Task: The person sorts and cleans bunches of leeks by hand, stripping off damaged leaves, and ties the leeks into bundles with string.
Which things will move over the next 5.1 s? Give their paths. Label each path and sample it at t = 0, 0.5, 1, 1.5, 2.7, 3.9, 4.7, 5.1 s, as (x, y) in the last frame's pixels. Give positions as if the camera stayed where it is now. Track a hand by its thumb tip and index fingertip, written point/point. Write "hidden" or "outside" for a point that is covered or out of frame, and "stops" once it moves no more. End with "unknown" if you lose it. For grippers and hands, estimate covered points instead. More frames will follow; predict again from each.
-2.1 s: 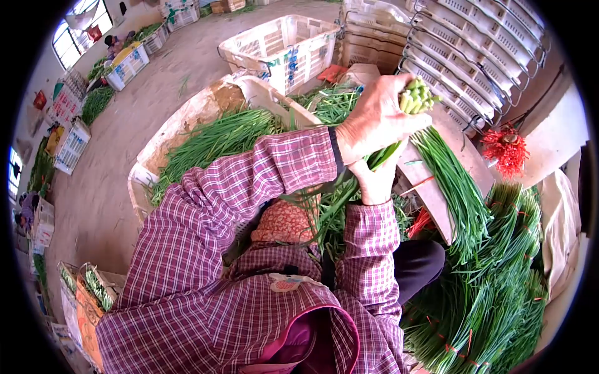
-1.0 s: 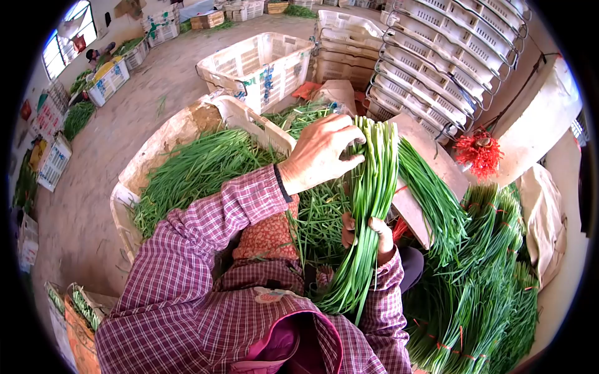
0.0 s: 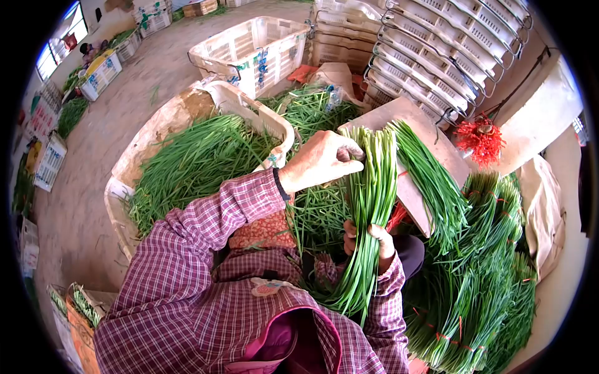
bunch of green leeks: (371, 210) (369, 210) (363, 210) (359, 211) (358, 218) (358, 214) (363, 218) (335, 195)
left hand: (359, 169)/(357, 154) (352, 178)/(351, 166) (352, 181)/(350, 178) (343, 167)/(338, 174) (349, 187)/(347, 171) (348, 180)/(342, 170) (309, 130)/(297, 128) (346, 155)/(347, 142)
right hand: (370, 227)/(347, 219) (372, 225)/(349, 230) (366, 224)/(346, 231) (361, 225)/(342, 227) (353, 231)/(343, 224) (349, 230)/(346, 221) (361, 234)/(348, 225) (313, 215)/(342, 185)

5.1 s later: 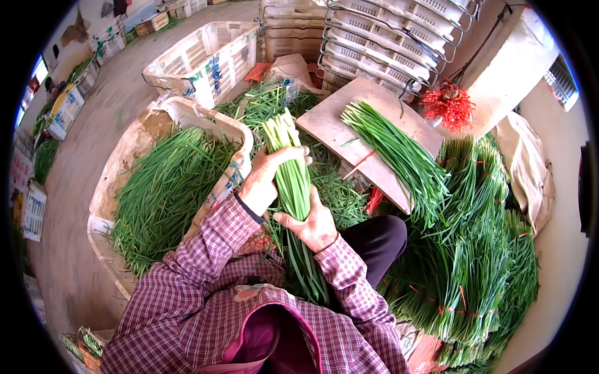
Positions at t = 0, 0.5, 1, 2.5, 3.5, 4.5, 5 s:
bunch of green leeks: (295, 192) (392, 111) (408, 125) (381, 135) (372, 134) stops
bunch of green leeks: hidden hidden hidden hidden (192, 184) (191, 176) (192, 166)
left hand: (297, 149)/(298, 135) (351, 58)/(367, 54) (369, 119)/(366, 113) (322, 205)/(323, 185) (215, 184)/(213, 164) (188, 176)/(185, 161) (192, 187)/(182, 162)
right hand: (277, 216)/(302, 179) (407, 147)/(424, 105) (416, 143)/(427, 116) (383, 145)/(399, 120) (271, 198)/(277, 185) (231, 154)/(245, 136) (191, 156)/(216, 130)

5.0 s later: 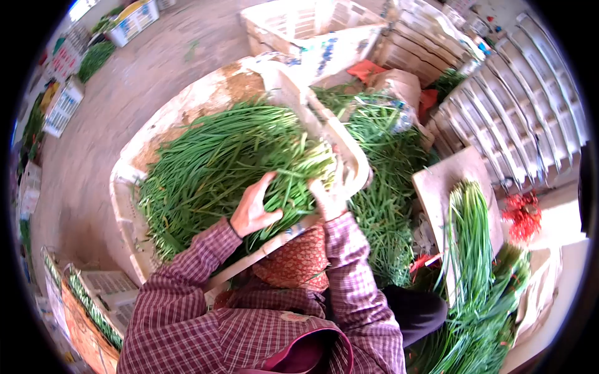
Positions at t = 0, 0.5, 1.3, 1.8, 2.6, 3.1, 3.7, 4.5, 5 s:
bunch of green leeks: (290, 187) (282, 247) (292, 234) (315, 240) (458, 295) (442, 359) (403, 302) (374, 284) (371, 282)
left hand: (279, 211)/(277, 171) (270, 282)/(287, 172) (297, 239)/(304, 215) (288, 219)/(282, 208) (287, 271)/(291, 262) (424, 352)/(470, 263) (374, 342)/(390, 314) (335, 328)/(365, 298) (333, 326)/(347, 300)
right hand: (302, 185)/(336, 151) (273, 265)/(287, 217) (299, 236)/(313, 206) (314, 222)/(320, 213) (517, 289)/(518, 278) (514, 318)/(512, 305) (498, 278)/(497, 254) (460, 269)/(465, 253) (474, 266)/(475, 260)

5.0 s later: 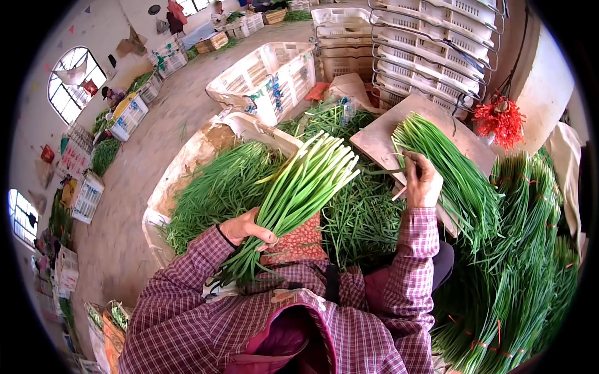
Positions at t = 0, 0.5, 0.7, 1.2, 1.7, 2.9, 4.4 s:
bunch of green leeks: (290, 198) (292, 199) (296, 196) (302, 191) (280, 180) (254, 179) (242, 177)
left hand: (271, 239)/(286, 224) (281, 234)/(290, 212) (281, 229)/(291, 201) (286, 224)/(294, 190) (269, 203)/(270, 175) (258, 185)/(275, 149) (229, 182)/(249, 149)
right hand: (404, 160)/(403, 155) (341, 175)/(353, 162) (343, 178)/(350, 162) (377, 160)/(383, 155) (366, 176)/(375, 174) (315, 176)/(320, 175) (384, 188)/(387, 184)

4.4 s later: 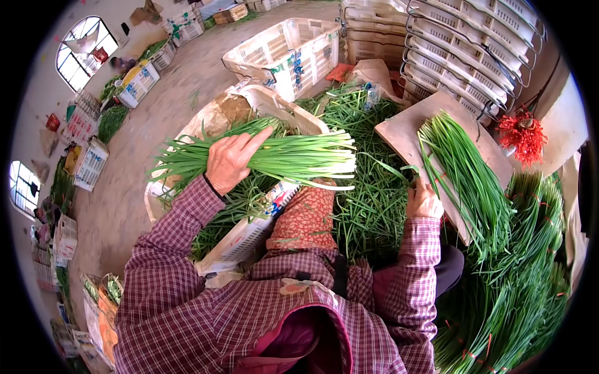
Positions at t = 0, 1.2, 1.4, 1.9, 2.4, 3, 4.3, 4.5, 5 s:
bunch of green leeks: (262, 157) (271, 163) (273, 165) (270, 166) (272, 163) (312, 180) (300, 181) (305, 185) (294, 183)
left hand: (245, 161)/(274, 127) (248, 163)/(276, 130) (251, 163)/(278, 133) (246, 163)/(272, 135) (259, 171)/(280, 135) (291, 208)/(303, 198) (289, 213)/(292, 205) (291, 217)/(298, 203) (282, 213)/(288, 207)
right hand: (409, 186)/(413, 182) (371, 175)/(374, 169) (354, 179)/(356, 168) (388, 176)/(389, 173) (359, 203)/(368, 198) (414, 175)/(418, 170) (365, 167)/(377, 163) (362, 169)/(374, 163) (445, 173)/(451, 171)

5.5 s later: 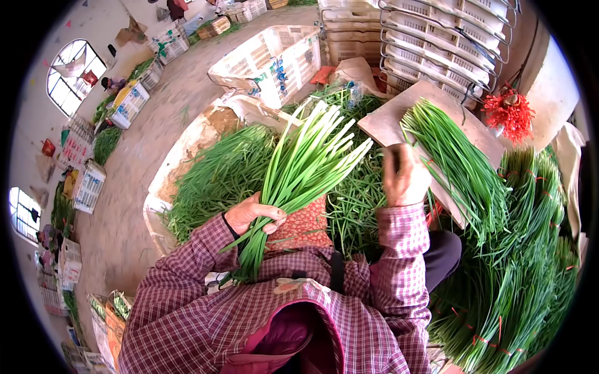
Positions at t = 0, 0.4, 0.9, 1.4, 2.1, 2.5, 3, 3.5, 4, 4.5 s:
bunch of green leeks: (290, 182) (320, 169) (331, 193) (313, 209) (316, 213) (317, 212) (317, 212) (306, 174) (273, 97) (306, 102)
left hand: (281, 214)/(287, 211) (319, 203)/(328, 202) (292, 169)/(330, 151) (328, 176)/(349, 141) (333, 185)/(355, 141) (327, 184)/(355, 144) (329, 180)/(355, 153) (311, 96)/(320, 86) (212, 23)/(215, 22) (289, 39)/(287, 30)
right hand: (390, 150)/(395, 154) (371, 159)/(373, 138) (319, 191)/(324, 167) (343, 195)/(354, 177) (386, 124)/(392, 121) (352, 165)/(358, 159) (346, 176)/(349, 161) (361, 146)/(374, 102) (390, 202)/(386, 195) (314, 151)/(370, 81)

